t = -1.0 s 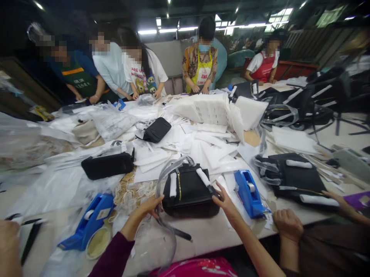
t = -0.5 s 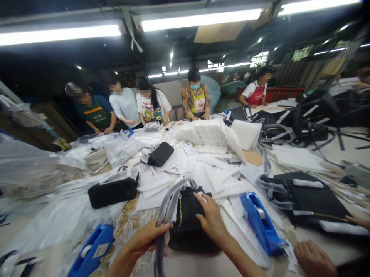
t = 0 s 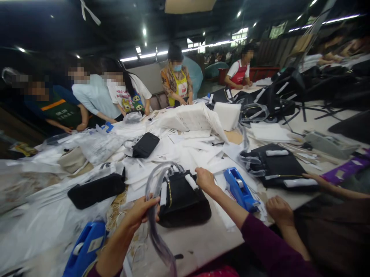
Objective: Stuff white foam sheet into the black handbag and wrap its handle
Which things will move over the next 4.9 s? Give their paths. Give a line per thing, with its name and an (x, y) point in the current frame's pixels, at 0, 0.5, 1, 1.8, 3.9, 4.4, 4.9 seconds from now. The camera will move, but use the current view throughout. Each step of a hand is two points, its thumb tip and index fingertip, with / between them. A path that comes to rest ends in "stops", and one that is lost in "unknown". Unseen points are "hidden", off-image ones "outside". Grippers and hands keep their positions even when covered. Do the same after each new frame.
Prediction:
black handbag with wrapped straps: (183, 200) (182, 194) (177, 195) (181, 198) hidden hidden (182, 201)
white foam sheet: hidden hidden hidden hidden (234, 109) (233, 110) (187, 174)
left hand: (162, 195)/(159, 201) (175, 194)/(180, 195) (175, 202)/(176, 201) (156, 200)/(156, 202) unknown
right hand: (193, 181)/(189, 177) (177, 211)/(179, 214) (183, 203)/(180, 206) (199, 183)/(199, 186) (226, 126)/(225, 123) (245, 109)/(244, 108) (206, 161)/(207, 161)

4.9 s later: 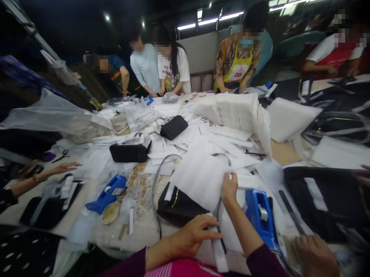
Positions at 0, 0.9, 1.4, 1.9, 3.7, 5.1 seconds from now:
black handbag with wrapped straps: (184, 204) (179, 211) (182, 212) (186, 205) (185, 207) (168, 238)
white foam sheet: (201, 175) (187, 185) (185, 191) (187, 189) (187, 191) (170, 214)
left hand: (204, 238)/(225, 240) (158, 206)/(160, 201) (162, 198)/(165, 192) (196, 188)/(199, 180) (189, 191)/(193, 183) (172, 177)/(190, 183)
right hand: (227, 172)/(228, 172) (197, 189)/(201, 181) (200, 196)/(199, 184) (200, 194)/(199, 183) (227, 180)/(229, 182) (181, 181)/(181, 176)

